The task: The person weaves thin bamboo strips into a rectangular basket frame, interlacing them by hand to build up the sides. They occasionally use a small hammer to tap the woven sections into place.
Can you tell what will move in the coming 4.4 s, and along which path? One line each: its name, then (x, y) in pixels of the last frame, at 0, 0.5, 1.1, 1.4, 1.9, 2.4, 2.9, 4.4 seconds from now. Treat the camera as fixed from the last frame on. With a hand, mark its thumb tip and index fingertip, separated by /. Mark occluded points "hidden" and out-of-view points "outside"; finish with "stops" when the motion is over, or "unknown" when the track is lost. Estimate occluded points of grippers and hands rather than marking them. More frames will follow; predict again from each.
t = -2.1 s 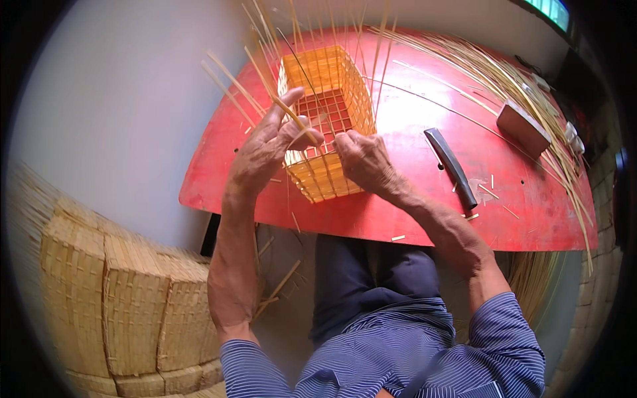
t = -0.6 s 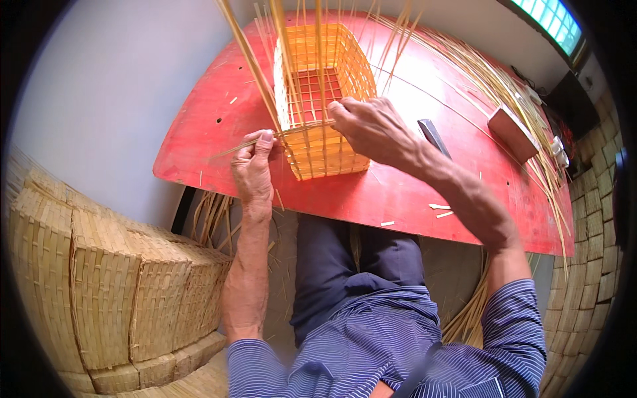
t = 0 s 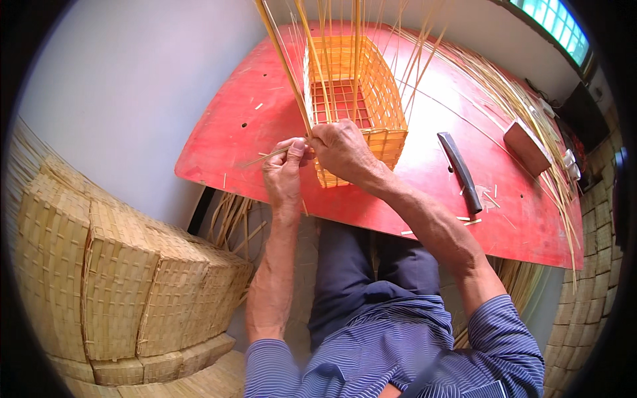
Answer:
left hand: (298, 140)/(303, 140) (297, 142)/(308, 136) (294, 157)/(297, 166) (301, 142)/(299, 149) (322, 158)/(312, 161) (296, 133)/(290, 139) (315, 160)/(308, 163) (334, 104)/(333, 88)
right hand: (312, 138)/(319, 145) (318, 136)/(325, 143) (319, 141)/(323, 147) (322, 138)/(323, 143) (321, 139)/(326, 145) (323, 138)/(327, 144) (330, 139)/(335, 144) (360, 126)/(367, 128)

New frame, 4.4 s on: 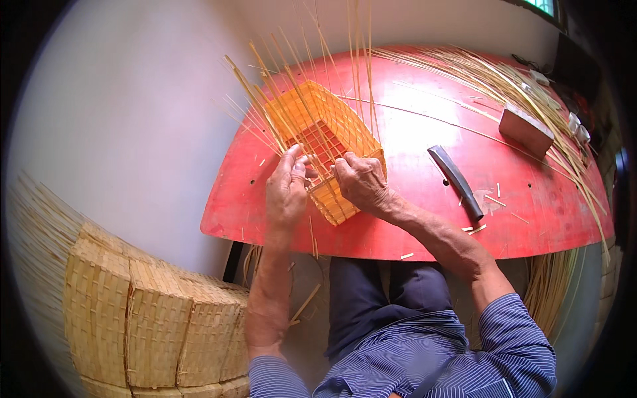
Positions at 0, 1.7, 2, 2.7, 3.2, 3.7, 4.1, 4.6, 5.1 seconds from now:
left hand: (302, 163)/(301, 146) (306, 192)/(306, 190) (306, 192)/(309, 190) (310, 186)/(307, 191) (306, 188)/(301, 195) (308, 184)/(308, 170) (308, 183)/(309, 171) (305, 186)/(300, 174) (332, 177)/(330, 174)
right hand: (338, 171)/(344, 171) (352, 175)/(350, 171) (312, 188)/(318, 184) (311, 184)/(320, 187) (292, 159)/(290, 162) (295, 177)/(299, 176) (334, 156)/(339, 160) (346, 167)/(348, 169) (347, 167)/(351, 170)

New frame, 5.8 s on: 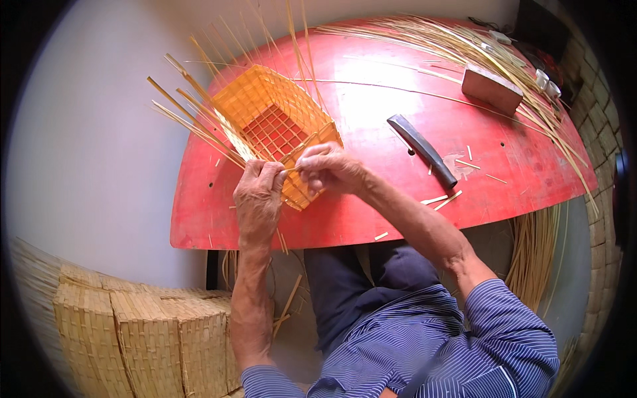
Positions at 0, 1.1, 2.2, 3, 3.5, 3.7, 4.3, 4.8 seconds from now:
rectangular woven bamboo basket: (277, 132) (277, 137) (282, 137) (291, 151) (297, 159) (298, 163) (318, 170) (322, 166)
left hand: (286, 173)/(282, 168) (282, 170)/(277, 171) (270, 178)/(268, 173) (264, 212)/(248, 193) (291, 226)/(285, 221) (293, 228)/(284, 222) (293, 231)/(277, 221) (290, 230)/(278, 223)
right hand: (305, 158)/(301, 166) (297, 165)/(299, 174) (286, 165)/(299, 166) (314, 181)/(328, 181) (299, 228)/(294, 218) (295, 233)/(295, 225) (293, 226)/(297, 227) (319, 215)/(333, 205)

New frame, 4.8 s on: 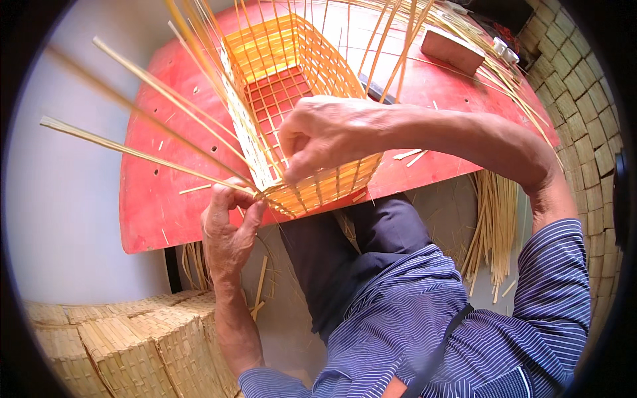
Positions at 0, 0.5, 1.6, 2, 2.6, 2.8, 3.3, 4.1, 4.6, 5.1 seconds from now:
rectangular woven bamboo basket: (295, 117) (304, 107) (311, 107) (303, 101) (279, 81) (242, 97) (235, 108) (235, 108) (237, 111) (236, 118)
left hand: (262, 202)/(246, 194) (323, 195)/(321, 162) (324, 180)/(315, 156) (303, 215)/(294, 196) (274, 142)/(277, 126) (302, 118)/(297, 98) (289, 73)/(292, 66) (303, 87)/(302, 80) (296, 101)/(292, 92) (284, 119)/(281, 113)
right hand: (300, 175)/(312, 162) (339, 169)/(342, 165) (327, 162)/(337, 163) (331, 177)/(342, 164) (357, 129)/(359, 116) (329, 109)/(329, 90) (324, 89)/(329, 88) (334, 93)/(328, 78) (332, 90)/(329, 81) (324, 95)/(328, 93)

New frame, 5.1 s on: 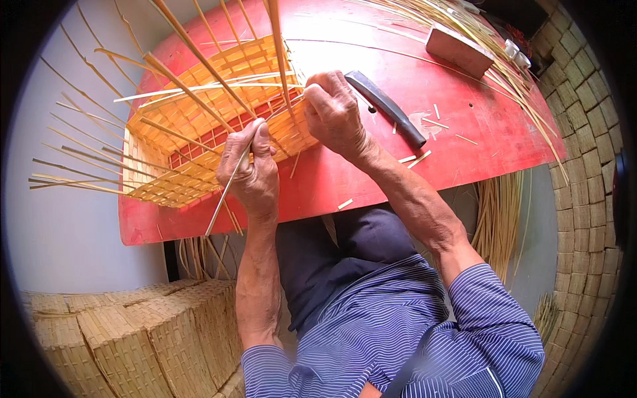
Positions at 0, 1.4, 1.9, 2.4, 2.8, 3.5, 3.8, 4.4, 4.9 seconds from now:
rectangular woven bamboo basket: (217, 125) (205, 118) (198, 130) (201, 129) (204, 130) (211, 126) stops
left hand: (265, 127)/(262, 121) (181, 144)/(182, 140) (172, 129)/(169, 122) (211, 157)/(200, 133) (233, 140)/(228, 121) (237, 139)/(228, 121) (219, 137)/(212, 129) (221, 129)/(218, 118) (287, 80)/(262, 70)
right hand: (310, 99)/(312, 98) (256, 112)/(264, 102) (252, 119)/(264, 107) (247, 116)/(264, 102) (247, 115)/(252, 94) (239, 117)/(252, 105) (254, 103)/(268, 99) (293, 81)/(298, 71) (310, 55)/(313, 57)

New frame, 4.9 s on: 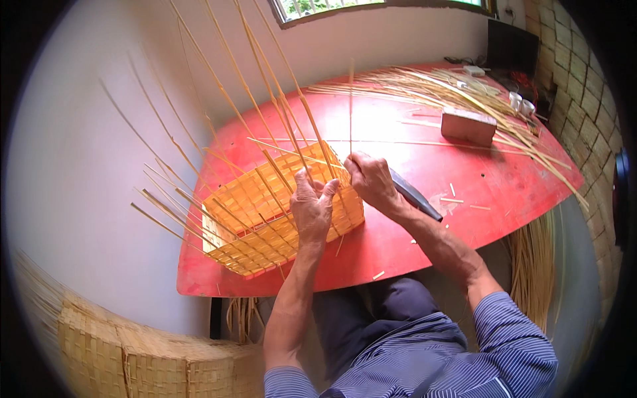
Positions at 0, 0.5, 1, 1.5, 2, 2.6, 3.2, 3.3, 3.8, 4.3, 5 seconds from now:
rectangular woven bamboo basket: (284, 209) (281, 206) (282, 208) (279, 209) (277, 210) (290, 205) (281, 208) (282, 208) (271, 216) (286, 198) (295, 201)
left hand: (334, 180)/(316, 173) (304, 157)/(308, 149) (273, 202)/(277, 197) (282, 220)/(283, 214) (277, 197)/(269, 181) (268, 208)/(265, 198) (263, 225)/(262, 218) (266, 229)/(265, 223) (205, 259)/(200, 254) (259, 240)/(253, 231) (266, 240)/(257, 234)
right hand: (349, 162)/(351, 163) (341, 177)/(345, 177) (335, 179)/(339, 178) (308, 210)/(305, 205) (297, 213)/(293, 207) (290, 207)/(288, 201) (294, 206)/(293, 202) (295, 208)/(295, 204) (282, 219)/(283, 216) (248, 245)/(242, 242) (221, 215)/(225, 216)

